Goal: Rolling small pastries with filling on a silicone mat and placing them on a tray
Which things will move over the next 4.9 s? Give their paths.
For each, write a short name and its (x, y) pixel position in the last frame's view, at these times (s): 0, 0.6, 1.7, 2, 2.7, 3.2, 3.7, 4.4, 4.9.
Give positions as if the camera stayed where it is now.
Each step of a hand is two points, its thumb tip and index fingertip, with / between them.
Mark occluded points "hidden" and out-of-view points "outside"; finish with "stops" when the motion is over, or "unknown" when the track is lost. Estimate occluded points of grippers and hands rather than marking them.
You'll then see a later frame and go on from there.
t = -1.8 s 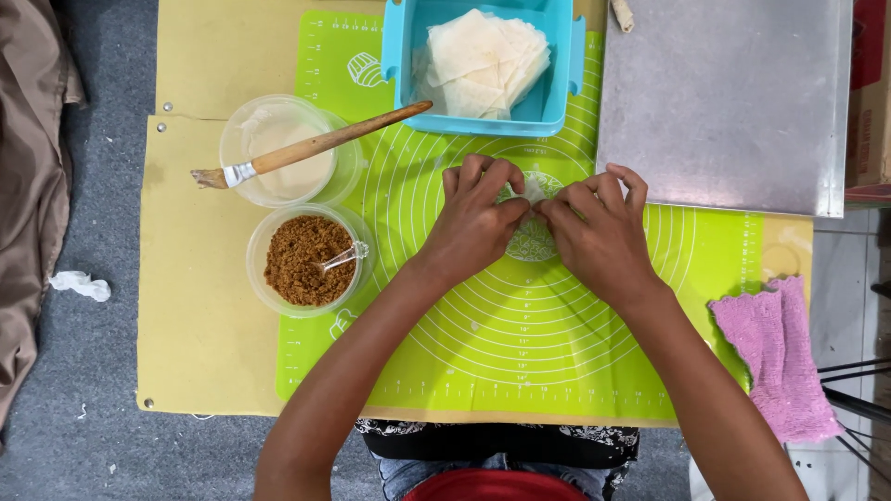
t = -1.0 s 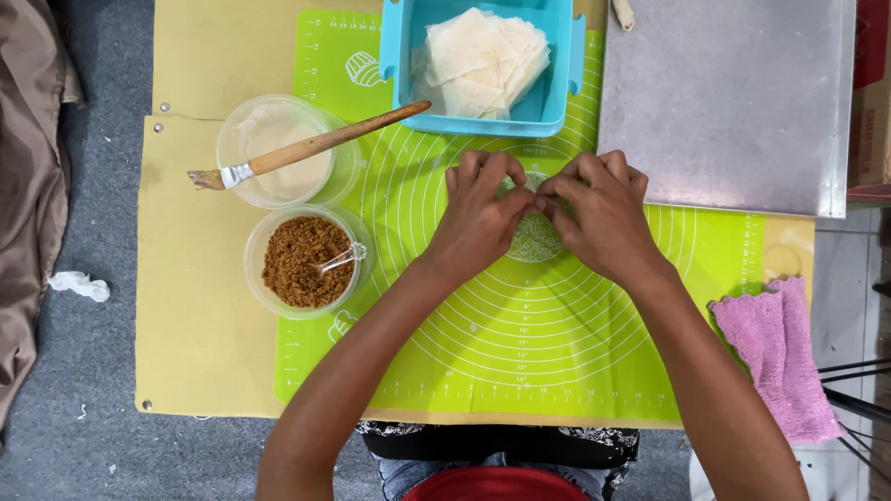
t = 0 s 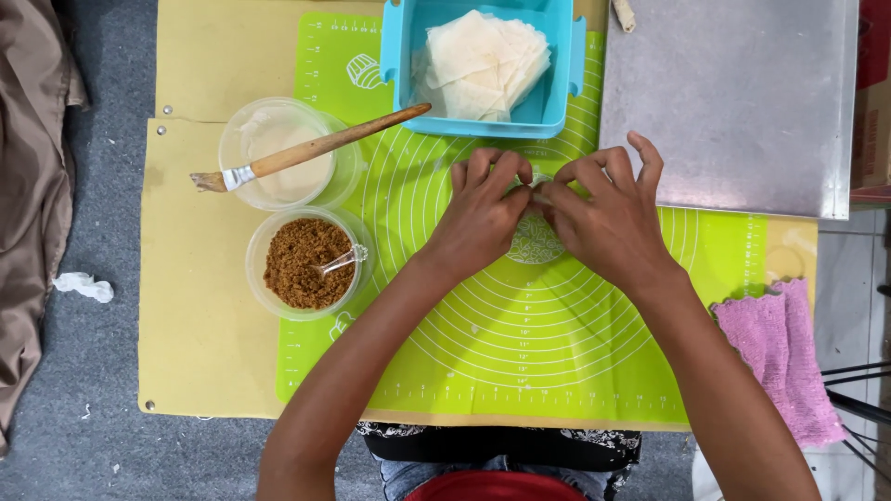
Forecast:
small rolled pastry: (537, 188) (535, 181) (534, 179) (531, 183) (554, 173) (589, 165) (646, 44) (624, 51) (624, 51)
left hand: (532, 201)/(520, 209) (531, 189)/(523, 202) (527, 185)/(524, 192) (514, 195)/(518, 190) (555, 188)/(547, 177) (581, 179)/(588, 166) (653, 186)/(657, 129) (626, 190)/(623, 161) (521, 149)/(519, 125)
right hand: (544, 191)/(548, 193) (550, 186)/(552, 178) (544, 185)/(545, 184) (536, 190)/(546, 186) (561, 192)/(557, 179) (579, 187)/(581, 164) (639, 64)/(654, 62) (673, 56)/(666, 73) (505, 80)/(510, 83)

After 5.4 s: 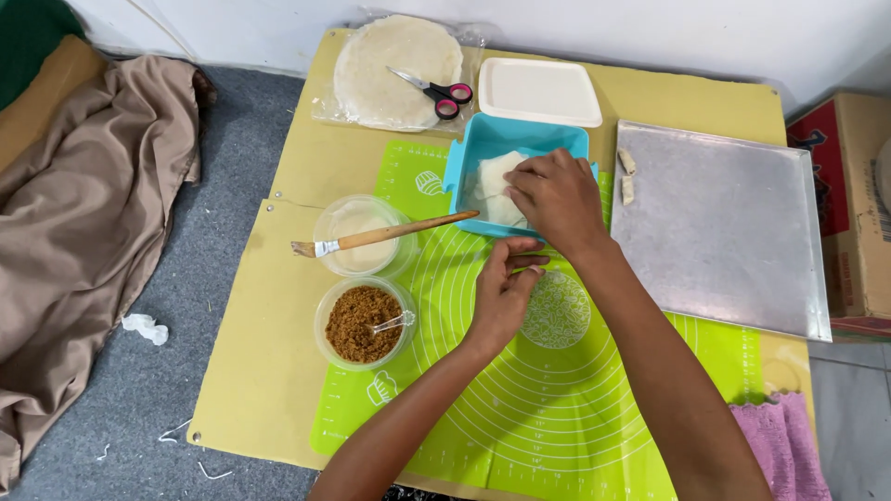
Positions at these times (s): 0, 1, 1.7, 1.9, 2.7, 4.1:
thin white pastry wrapper: hidden (577, 330) (558, 318) (558, 316) (558, 313) (549, 317)
left hand: (536, 268)/(535, 245) (563, 337)/(562, 277) (530, 336)/(521, 297) (544, 370)/(529, 300) (525, 381)/(509, 314) (441, 366)/(443, 355)
right hand: (513, 187)/(513, 183) (577, 315)/(560, 317) (566, 311)/(559, 261) (570, 304)/(563, 269) (581, 298)/(575, 267) (399, 326)/(413, 321)

